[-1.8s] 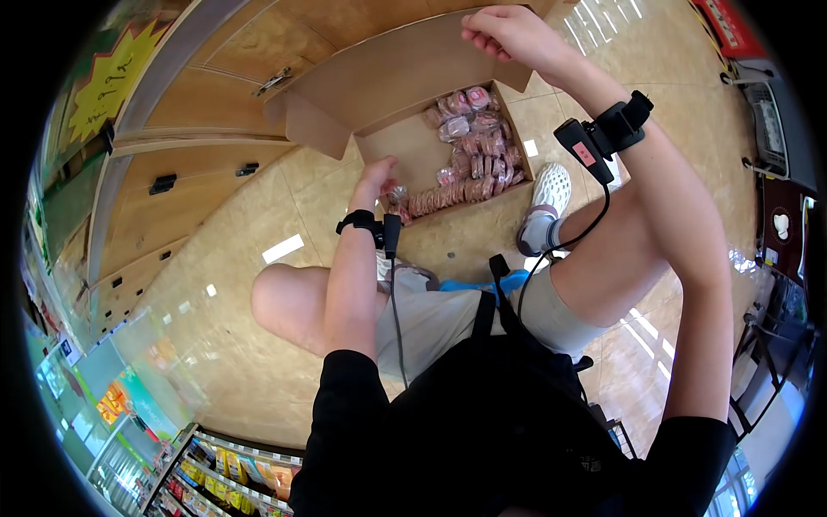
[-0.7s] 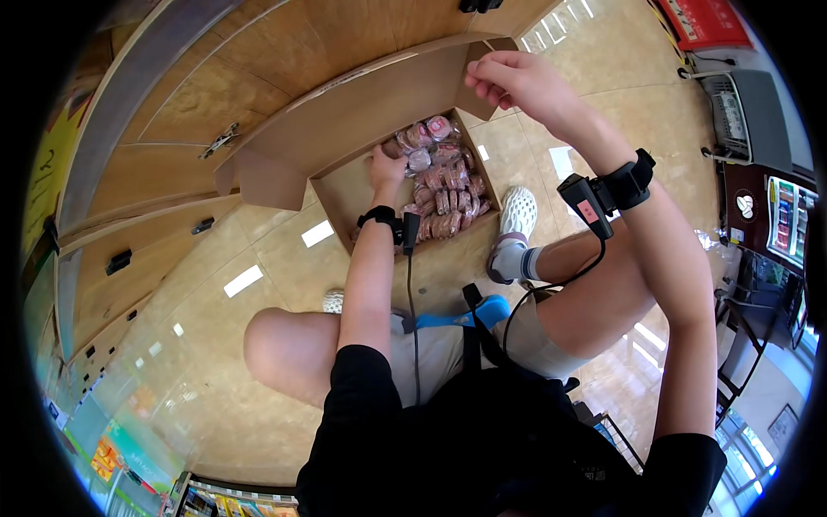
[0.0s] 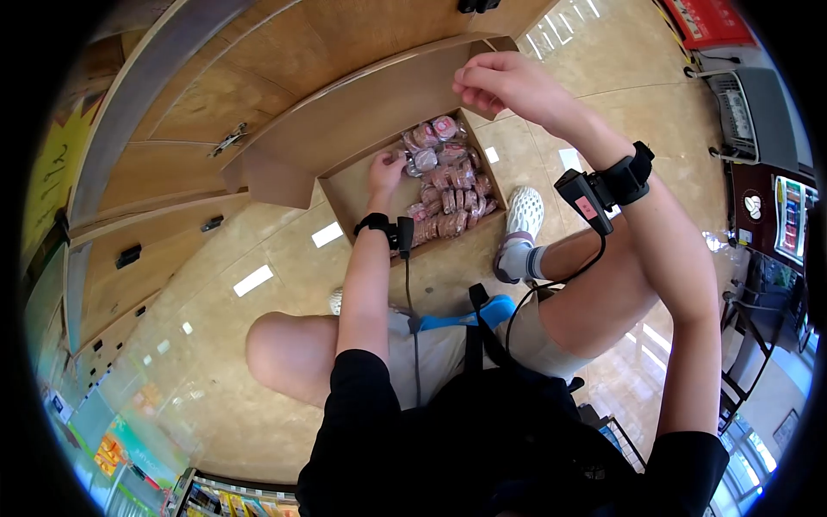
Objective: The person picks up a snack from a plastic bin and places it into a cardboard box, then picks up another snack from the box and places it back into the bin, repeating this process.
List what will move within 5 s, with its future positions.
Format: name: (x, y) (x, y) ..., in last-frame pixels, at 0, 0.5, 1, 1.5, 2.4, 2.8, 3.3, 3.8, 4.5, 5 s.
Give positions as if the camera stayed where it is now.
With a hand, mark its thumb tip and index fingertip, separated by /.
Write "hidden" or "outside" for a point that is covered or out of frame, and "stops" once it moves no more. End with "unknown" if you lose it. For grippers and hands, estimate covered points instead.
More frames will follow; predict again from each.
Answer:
round wrapped pink snack: (398, 156) (408, 157) (422, 162) (436, 233) (372, 223) (364, 213) (291, 234) hidden hidden hidden
left hand: (402, 160)/(389, 155) (399, 156)/(401, 158) (395, 158)/(405, 157) (395, 211)/(406, 195) (381, 201)/(394, 195) (359, 204)/(367, 190) (297, 217)/(313, 195) (261, 215)/(282, 198) (218, 200)/(238, 177) (225, 182)/(247, 160)
right hand: (461, 76)/(462, 94) (457, 83)/(459, 99) (445, 94)/(448, 105) (441, 145)/(428, 134) (394, 185)/(389, 174) (389, 169)/(379, 153) (326, 191)/(323, 150) unknown

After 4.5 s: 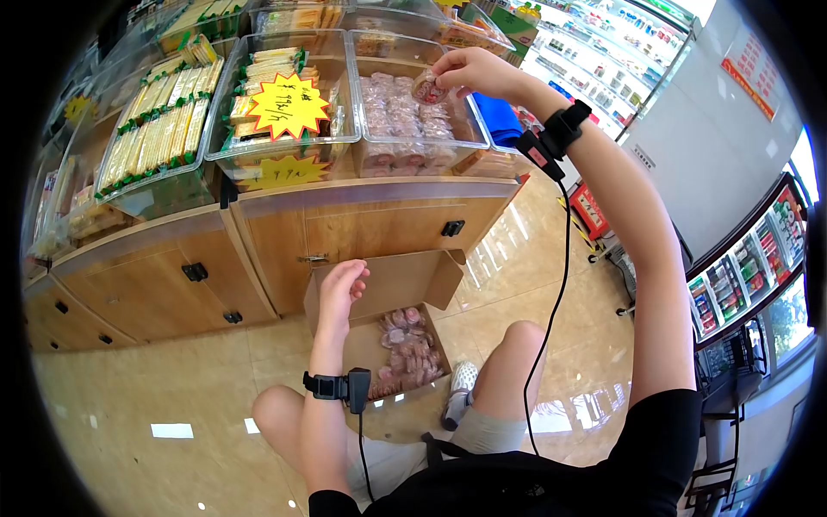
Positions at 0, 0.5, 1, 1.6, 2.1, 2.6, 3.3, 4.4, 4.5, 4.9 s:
round wrapped pink snack: (429, 89) (410, 77) (400, 83) (394, 93) (393, 97) (396, 94) (409, 86) hidden hidden hidden
left hand: (358, 266)/(363, 264) (365, 261)/(370, 260) (360, 257)/(367, 257) (360, 256)/(367, 256) (362, 256)/(367, 254) (363, 260)/(367, 258) (375, 275)/(377, 274) (372, 293)/(375, 296) (373, 293)/(375, 297) (377, 301)/(378, 302)
right hand: (439, 82)/(434, 79) (416, 71)/(415, 65) (405, 81)/(406, 74) (403, 97)/(400, 92) (392, 96)/(396, 96) (393, 92)/(400, 90) (429, 81)/(438, 88) (492, 191)/(494, 205) (490, 201)/(492, 214) (461, 248)/(464, 259)

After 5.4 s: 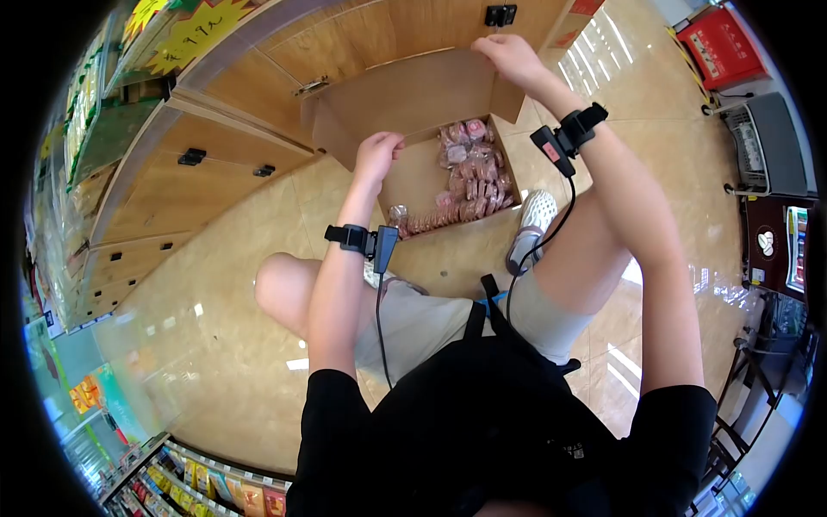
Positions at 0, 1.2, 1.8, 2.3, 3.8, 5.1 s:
round wrapped pink snack: (474, 129) (474, 129) (474, 129) (474, 125) (419, 117) (404, 101)
left hand: (399, 136)/(404, 139) (422, 141)/(424, 145) (427, 125)/(431, 129) (425, 118)/(430, 120) (422, 128)/(408, 113) (405, 111)/(407, 108)
right hand: (474, 44)/(481, 60) (486, 76)/(492, 86) (475, 117)/(481, 125) (466, 125)/(487, 123) (424, 103)/(422, 125) (407, 104)/(401, 96)

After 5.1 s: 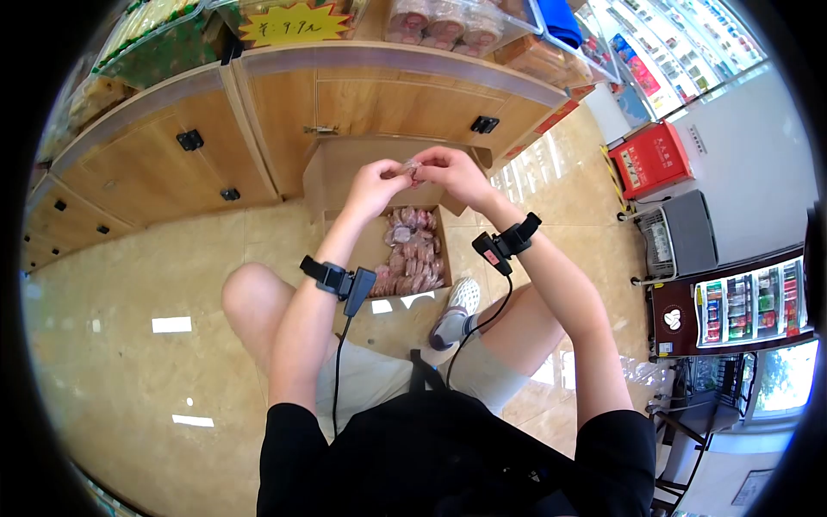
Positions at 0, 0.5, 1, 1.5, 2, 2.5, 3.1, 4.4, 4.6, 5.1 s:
round wrapped pink snack: (412, 169) (416, 140) (436, 87) (471, 38) (489, 19) outside outside outside outside outside
left hand: (410, 178)/(409, 176) (398, 151)/(397, 145) (386, 137)/(385, 134) (382, 140)/(381, 137) (380, 137)/(380, 135) (378, 137)/(379, 135) (376, 130)/(376, 127) stops
right hand: (419, 172)/(412, 165) (427, 138)/(422, 132) (453, 83)/(447, 76) (489, 38)/(479, 32) (505, 11)/(496, 8) outside outside outside outside outside

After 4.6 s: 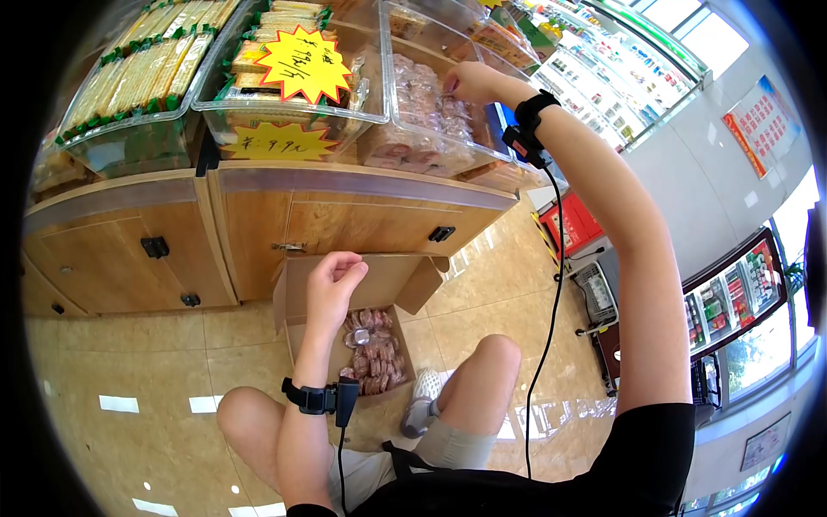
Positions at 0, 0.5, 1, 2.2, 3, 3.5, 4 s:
left hand: (363, 266)/(360, 260) (364, 265)/(362, 260) (369, 270)/(366, 265) (368, 292)/(366, 290) (347, 304)/(343, 300) (348, 314)/(346, 313) (349, 329)/(348, 330)
right hand: (456, 93)/(447, 90) (450, 92)/(443, 90) (462, 83)/(465, 80) (519, 191)/(513, 211) (458, 261)/(447, 266) (441, 265)/(434, 274) (429, 274)/(425, 279)

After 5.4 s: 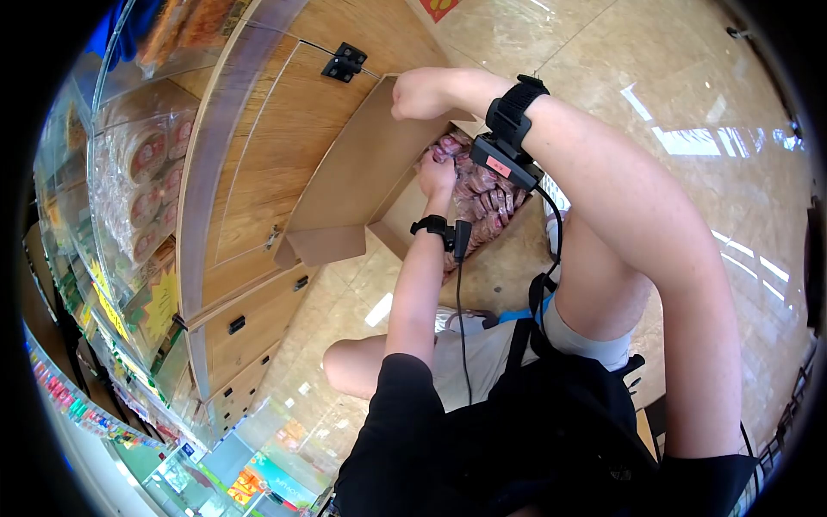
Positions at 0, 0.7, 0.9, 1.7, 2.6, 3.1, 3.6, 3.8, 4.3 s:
round wrapped pink snack: (432, 155) (430, 162) (424, 172) (385, 237) (376, 243) (334, 236) (314, 252) (296, 261) (184, 317)
left hand: (448, 157)/(433, 151) (452, 170)/(439, 160) (433, 181)/(424, 172) (379, 261)/(382, 249) (343, 272)/(349, 256) (332, 267)/(335, 250) (315, 282)/(314, 267) (294, 294)/(296, 277) (263, 300)/(271, 281)
right hand: (399, 114)/(411, 113) (399, 114)/(411, 113) (396, 119)/(411, 119) (373, 216)/(376, 203) (370, 252)/(370, 242) (321, 261)/(318, 243) (302, 276)/(297, 262) (283, 291)/(277, 273) (171, 346)/(166, 327)

